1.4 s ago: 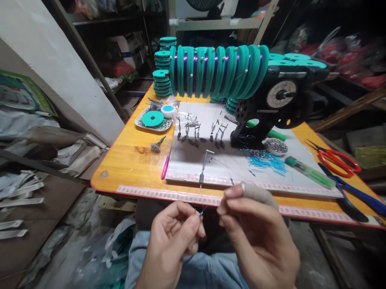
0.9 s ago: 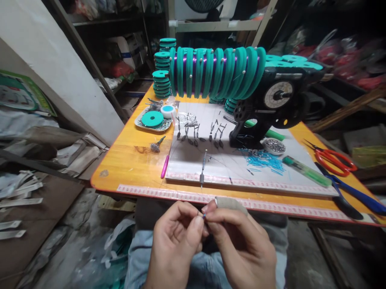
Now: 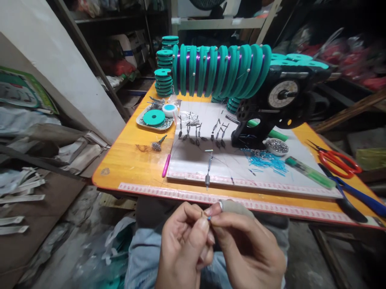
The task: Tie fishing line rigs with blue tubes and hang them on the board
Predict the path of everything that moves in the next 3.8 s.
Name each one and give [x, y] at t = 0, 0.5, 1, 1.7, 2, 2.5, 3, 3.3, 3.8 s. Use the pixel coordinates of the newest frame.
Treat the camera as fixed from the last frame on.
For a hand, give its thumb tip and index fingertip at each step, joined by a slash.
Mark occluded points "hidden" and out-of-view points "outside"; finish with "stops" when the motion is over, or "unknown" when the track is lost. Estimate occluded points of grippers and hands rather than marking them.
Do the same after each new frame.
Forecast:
fishing line rig with blue tube: [208, 218] [207, 220] [203, 215] [205, 222] [210, 226] [209, 222] [204, 225] [195, 225] [185, 166]
left hand: [214, 215]/[200, 231] [212, 217]/[202, 234] [207, 213]/[200, 230] [206, 220]/[200, 235] [207, 222]/[206, 230] [209, 226]/[207, 227] [215, 220]/[196, 231] [202, 221]/[190, 232] [183, 161]/[175, 170]
right hand: [214, 224]/[211, 223] [217, 225]/[210, 227] [212, 220]/[207, 219] [208, 221]/[208, 223] [217, 230]/[208, 207] [222, 225]/[214, 230] [215, 227]/[211, 231] [220, 216]/[197, 179] [231, 135]/[194, 119]

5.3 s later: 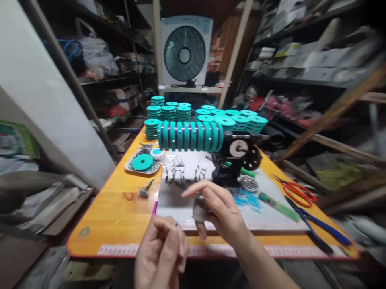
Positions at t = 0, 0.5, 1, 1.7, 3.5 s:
fishing line rig with blue tube: [177, 225] [165, 249] [187, 259] [194, 282] [185, 269]
red-handled scissors: [296, 191] [296, 189] [277, 262] outside [282, 207]
left hand: [178, 228]/[176, 242] [180, 259]/[163, 245] [192, 258]/[186, 259] [195, 275]/[199, 284] [186, 265]/[192, 271]
right hand: [197, 193]/[179, 199] [300, 190]/[296, 185] [270, 257]/[264, 223] outside [260, 237]/[245, 222]

